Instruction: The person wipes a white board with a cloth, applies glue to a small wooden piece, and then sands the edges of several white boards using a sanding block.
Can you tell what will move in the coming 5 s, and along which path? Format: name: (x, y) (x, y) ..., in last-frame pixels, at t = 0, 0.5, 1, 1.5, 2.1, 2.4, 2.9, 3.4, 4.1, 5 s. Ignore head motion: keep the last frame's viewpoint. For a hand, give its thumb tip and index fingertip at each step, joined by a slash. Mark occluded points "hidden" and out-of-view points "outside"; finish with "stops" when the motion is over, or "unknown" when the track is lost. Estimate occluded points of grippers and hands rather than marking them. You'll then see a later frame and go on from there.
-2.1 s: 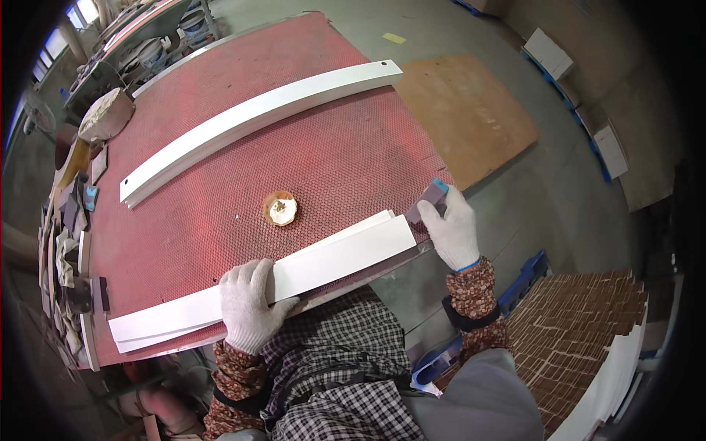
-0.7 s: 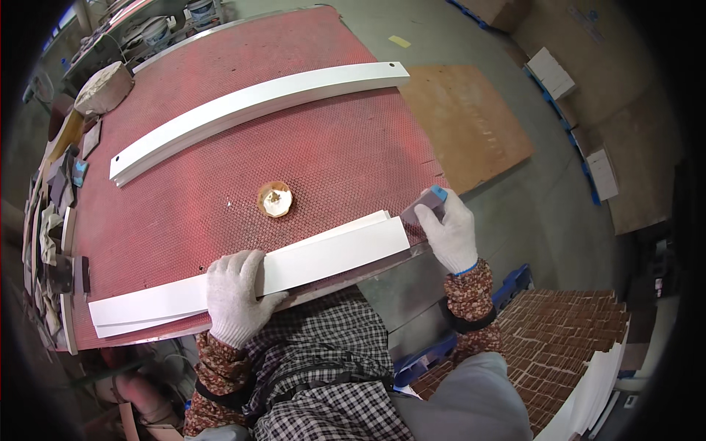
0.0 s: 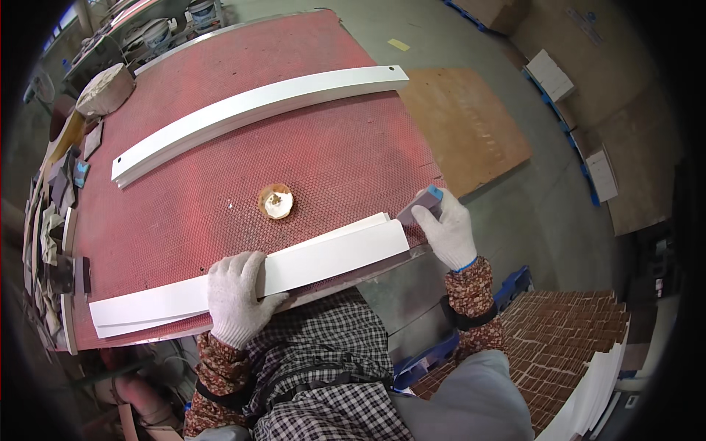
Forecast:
purple and blue sanding block: (419, 205) (431, 199) (304, 180) (287, 201) (290, 203) (355, 170) (433, 209) (427, 210) (426, 210) (425, 220)
stack of long white boards: (256, 278) (255, 278) (233, 286) (226, 290) (222, 293) (229, 290) (249, 284) (247, 283) (248, 283) (240, 286)
left hand: (276, 297)/(259, 255) (279, 294)/(260, 255) (292, 296)/(269, 256) (296, 294)/(272, 257) (296, 293)/(272, 259) (295, 294)/(271, 259) (285, 298)/(266, 258) (283, 296)/(264, 256) (283, 296)/(264, 256) (250, 305)/(231, 262)
right hand: (415, 208)/(420, 201) (424, 200)/(428, 193) (301, 191)/(300, 174) (289, 208)/(281, 194) (298, 207)/(282, 194) (350, 184)/(350, 164) (428, 211)/(434, 202) (423, 212)/(428, 203) (421, 212)/(426, 203) (420, 223)/(426, 210)

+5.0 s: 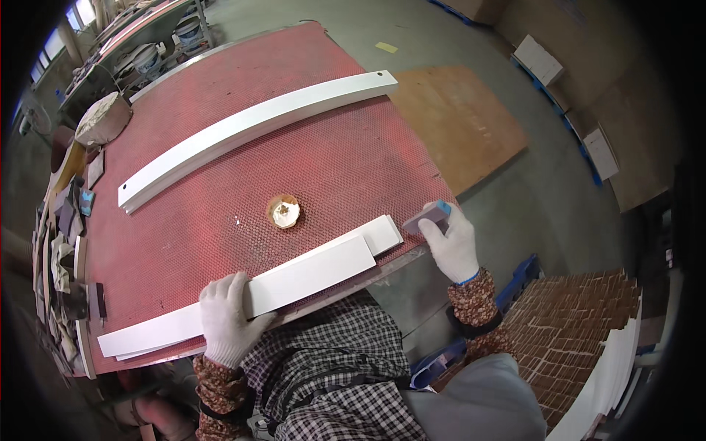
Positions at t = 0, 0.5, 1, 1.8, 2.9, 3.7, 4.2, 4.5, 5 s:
purple and blue sanding block: (427, 218) (424, 237) (428, 238) (433, 224) (295, 212) (342, 178) (438, 236) (433, 237) (429, 236)
stack of long white boards: (254, 298) (258, 294) (259, 292) (256, 294) (232, 307) (236, 304) (248, 298) stops
left hand: (264, 315)/(243, 276) (289, 303)/(269, 264) (290, 302)/(270, 263) (293, 300)/(271, 264) (302, 295)/(284, 269) (308, 295)/(286, 268) (296, 300)/(274, 264) unknown
right hand: (422, 221)/(427, 208) (419, 243)/(423, 229) (422, 245)/(427, 232) (426, 229)/(430, 217) (302, 215)/(288, 204) (337, 192)/(333, 173) (433, 243)/(438, 229) (425, 243)/(429, 230) (424, 242)/(429, 228)

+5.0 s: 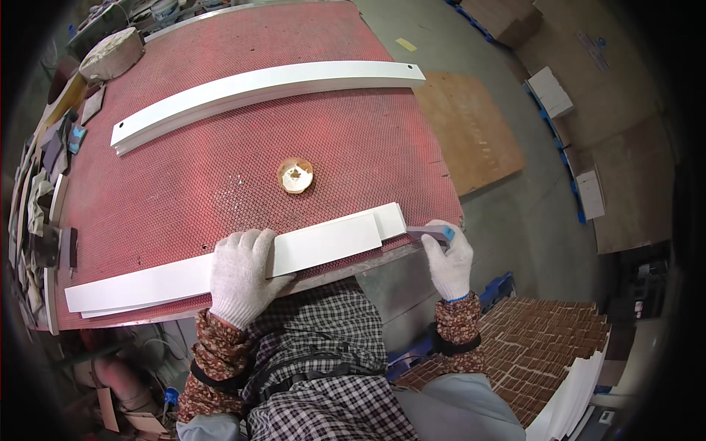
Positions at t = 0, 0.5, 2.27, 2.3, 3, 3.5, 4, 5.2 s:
purple and blue sanding block: (430, 232) (430, 231) (416, 241) (418, 241) (431, 229) (332, 159) (303, 174) (421, 247)
stack of long white boards: (238, 266) (240, 266) (240, 265) (239, 266) (238, 265) (223, 271) (216, 272) (236, 266)
right hand: (424, 237)/(431, 225) (425, 235)/(431, 222) (410, 247)/(419, 235) (411, 247)/(420, 235) (424, 232)/(434, 222) (329, 169)/(329, 155) (301, 182)/(296, 168) (413, 252)/(423, 239)

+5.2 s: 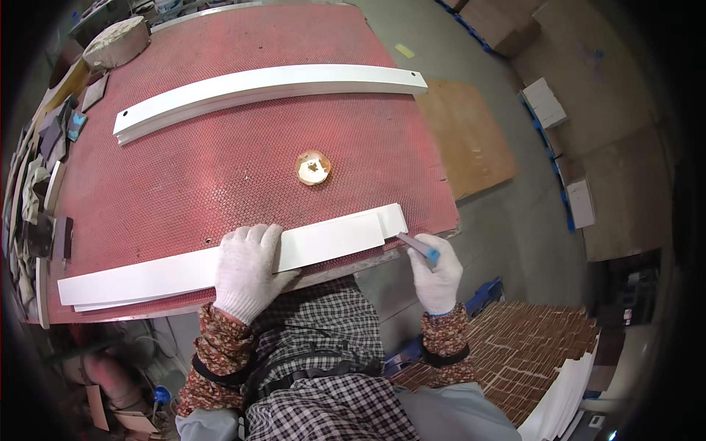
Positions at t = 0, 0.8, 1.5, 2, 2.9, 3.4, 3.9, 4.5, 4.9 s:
purple and blue sanding block: (419, 247) (420, 239) (423, 239) (419, 244) (449, 239) (432, 234) (381, 209) (388, 200) (444, 202)
right hand: (411, 252)/(422, 239) (411, 246)/(422, 233) (413, 244)/(426, 234) (412, 244)/(425, 235) (442, 241)/(451, 233) (428, 236)/(432, 226) (372, 213)/(382, 204) (379, 205)/(386, 196) (441, 202)/(442, 196)

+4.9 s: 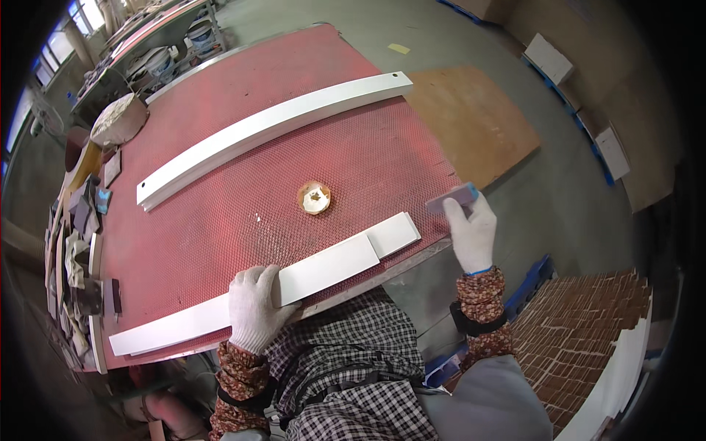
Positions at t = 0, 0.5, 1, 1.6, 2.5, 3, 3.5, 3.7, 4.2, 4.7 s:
purple and blue sanding block: (452, 198) (456, 214) (449, 222) (457, 220) (478, 202) (478, 231) stops
stack of long white boards: (269, 293) (266, 291) (264, 291) (257, 294) (225, 302) (268, 292) (292, 297) (289, 289) (285, 273) (279, 275)
left hand: (292, 304)/(274, 267) (262, 316)/(243, 281) (254, 321)/(235, 283) (271, 309)/(254, 278) (264, 308)/(242, 283) (252, 322)/(236, 286) (265, 330)/(251, 295) (259, 324)/(250, 292) (254, 304)/(249, 273) (255, 298)/(242, 275)
right hand: (449, 200)/(450, 193) (456, 213)/(456, 207) (447, 221)/(448, 216) (458, 219)/(456, 208) (459, 210)/(476, 181) (477, 230)/(482, 219) (474, 231)/(477, 220) (477, 231)/(477, 221) stops

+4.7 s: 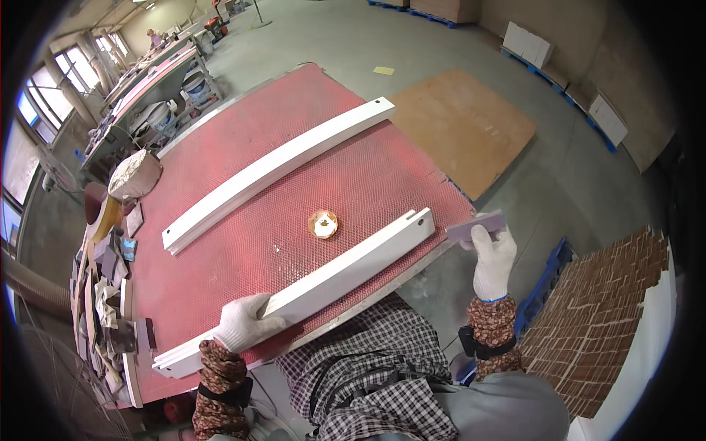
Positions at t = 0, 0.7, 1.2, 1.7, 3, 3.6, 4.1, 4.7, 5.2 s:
purple and blue sanding block: (475, 226) (478, 229) (437, 198) (421, 192) (425, 194) (445, 208) (415, 199) (413, 203) (413, 207)
left hand: (282, 321)/(268, 302) (293, 316)/(277, 283) (306, 312)/(288, 277) (311, 311)/(293, 277) (312, 308)/(294, 277) (283, 328)/(264, 296) stops
right hand: (476, 225)/(477, 215) (477, 229)/(478, 219) (434, 196)/(438, 192) (417, 193)/(422, 188) (421, 192)/(425, 189) (442, 208)/(443, 202) (408, 200)/(414, 198) (409, 206)/(413, 196) (409, 213)/(410, 201)

